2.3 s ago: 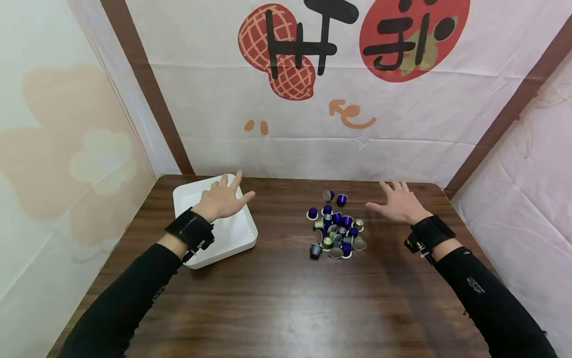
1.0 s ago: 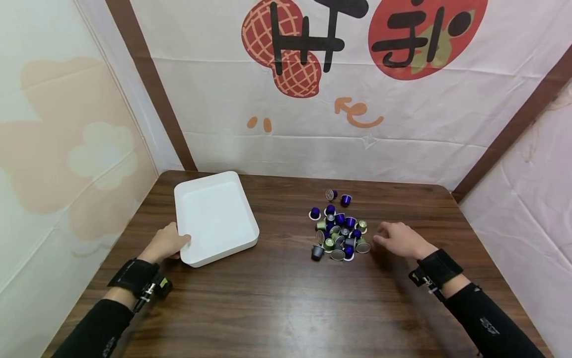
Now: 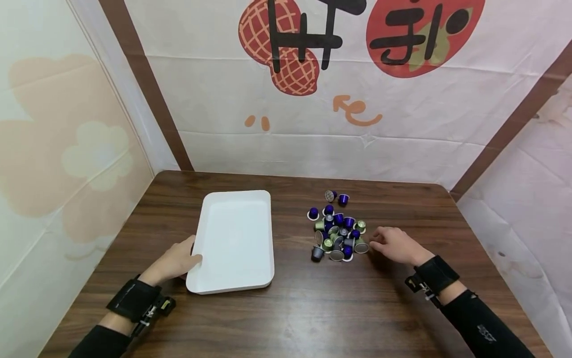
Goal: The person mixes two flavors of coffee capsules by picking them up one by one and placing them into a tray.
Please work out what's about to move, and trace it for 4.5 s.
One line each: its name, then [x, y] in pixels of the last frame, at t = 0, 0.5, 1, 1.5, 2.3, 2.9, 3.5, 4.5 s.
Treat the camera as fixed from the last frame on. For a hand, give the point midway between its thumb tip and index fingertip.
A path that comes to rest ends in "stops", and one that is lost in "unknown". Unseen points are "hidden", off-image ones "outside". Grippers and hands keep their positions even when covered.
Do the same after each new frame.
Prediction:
white rectangular tray: [233, 241] [248, 250] [256, 258] stops
light green coffee capsule: [361, 247] [361, 247] [360, 246] [360, 248] [365, 243] [344, 228] [302, 227] [286, 245]
left hand: [191, 249] [204, 254] [210, 261] [210, 262] [213, 266] stops
right hand: [359, 239] [355, 239] [349, 243] [349, 246] [351, 244] [327, 230] [285, 229] [283, 234]

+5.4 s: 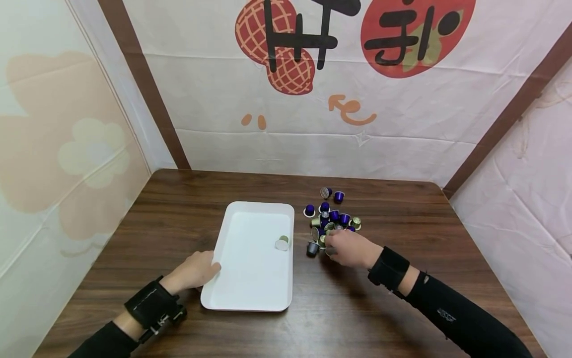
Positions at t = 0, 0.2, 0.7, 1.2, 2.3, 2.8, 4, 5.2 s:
dark gray coffee capsule: [331, 251] [330, 253] [327, 260] [314, 254] [279, 275] [277, 276] [282, 281] [282, 281]
dark gray coffee capsule: [312, 250] [312, 250] [312, 250] [312, 250] [312, 250] [312, 250] [311, 249] [305, 240]
right hand: [317, 254] [316, 255] [313, 260] [298, 257] [263, 278] [262, 280] [299, 250] [290, 243]

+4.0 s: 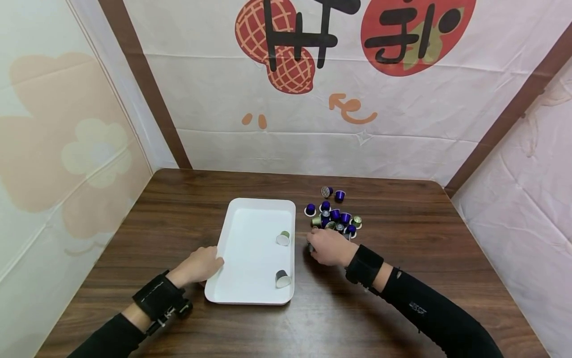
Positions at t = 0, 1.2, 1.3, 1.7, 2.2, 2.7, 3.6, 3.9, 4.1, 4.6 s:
dark gray coffee capsule: [312, 248] [306, 239] [303, 240] [289, 249] [277, 265] [254, 276] stops
right hand: [299, 249] [291, 242] [288, 243] [276, 255] [264, 268] [264, 266] [334, 224] [342, 222] [343, 223] [345, 226]

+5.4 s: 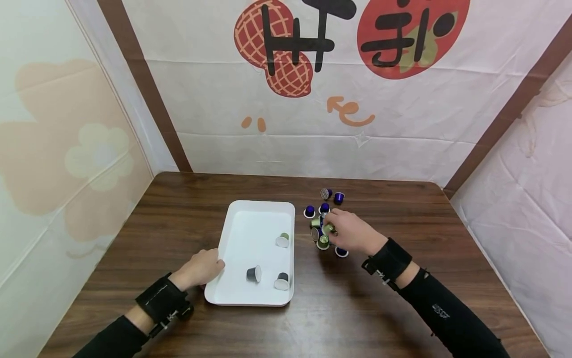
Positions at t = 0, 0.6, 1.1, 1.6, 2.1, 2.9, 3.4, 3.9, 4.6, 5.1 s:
light green coffee capsule: [329, 230] [288, 248] [276, 258] [267, 261] stops
blue coffee capsule: [341, 252] [341, 252] [341, 252] [341, 252] [341, 251] [340, 250] [339, 256] [332, 254] [303, 244] [283, 248]
right hand: [313, 232] [276, 251] [265, 261] [265, 260] [301, 242] [327, 252] [325, 258] [317, 258] [288, 247] [268, 252]

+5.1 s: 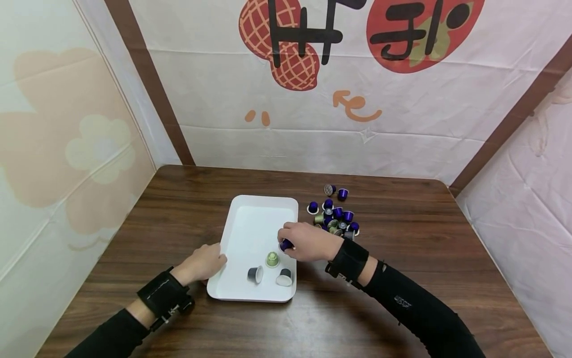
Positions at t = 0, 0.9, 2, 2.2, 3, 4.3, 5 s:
dark gray coffee capsule: [349, 235] hidden [347, 236] [348, 237] [338, 239] [288, 213] [285, 220]
right hand: [271, 248] [280, 240] [334, 240] [336, 241] [323, 243] [273, 217] [287, 210]

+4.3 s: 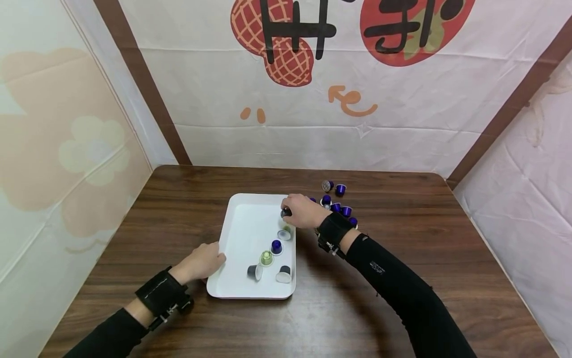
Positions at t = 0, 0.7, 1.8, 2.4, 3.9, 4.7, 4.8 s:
blue coffee capsule: [353, 222] hidden [354, 227] [347, 219] [283, 204] [280, 208] [280, 208]
right hand: [270, 215] [284, 207] [340, 228] [332, 222] [268, 205] [302, 203] [309, 206]

